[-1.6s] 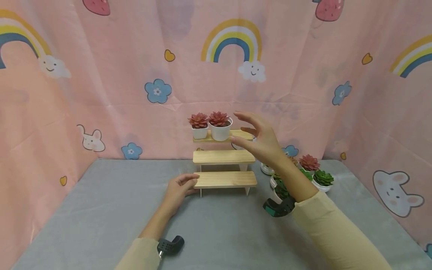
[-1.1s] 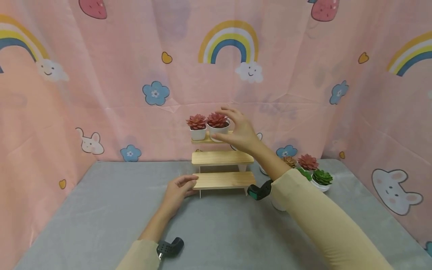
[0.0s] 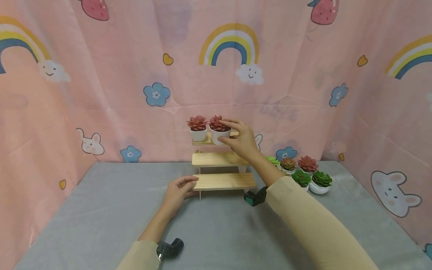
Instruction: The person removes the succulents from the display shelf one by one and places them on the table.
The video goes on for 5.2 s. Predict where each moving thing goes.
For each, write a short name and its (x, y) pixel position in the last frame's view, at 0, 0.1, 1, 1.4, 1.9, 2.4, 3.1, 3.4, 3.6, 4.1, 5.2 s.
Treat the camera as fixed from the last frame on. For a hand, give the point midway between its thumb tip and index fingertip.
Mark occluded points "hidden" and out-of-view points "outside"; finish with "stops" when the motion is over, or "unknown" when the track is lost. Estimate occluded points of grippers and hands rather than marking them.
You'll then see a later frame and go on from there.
red succulent in round white pot: (220, 130) (220, 131) (227, 136) (242, 148) (278, 164) (303, 176) (308, 179) stops
right hand: (225, 129) (225, 129) (230, 134) (245, 146) (281, 165) (308, 177) (314, 179) stops

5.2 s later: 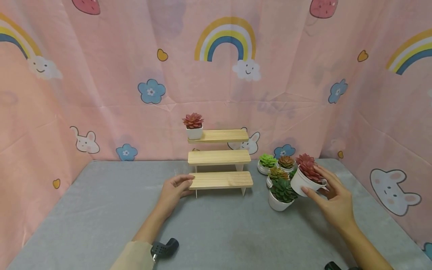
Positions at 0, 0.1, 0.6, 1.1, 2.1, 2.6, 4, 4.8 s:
red succulent in round white pot: (307, 178) (307, 178) (308, 179) (308, 178) (311, 177) (313, 179) (309, 192) (307, 195)
right hand: (314, 177) (314, 177) (314, 177) (313, 177) (315, 176) (316, 178) (311, 190) (310, 189)

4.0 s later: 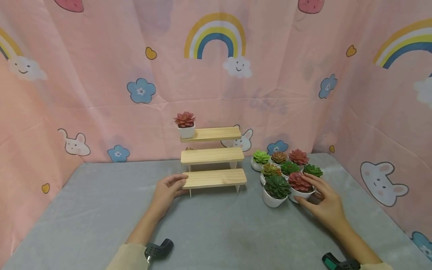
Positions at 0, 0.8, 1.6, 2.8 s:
red succulent in round white pot: (301, 187) (300, 190) (296, 198) (296, 198)
red succulent in square white pot: (186, 125) (186, 125) (186, 125) (240, 139)
right hand: (303, 186) (302, 184) (225, 125) (241, 139)

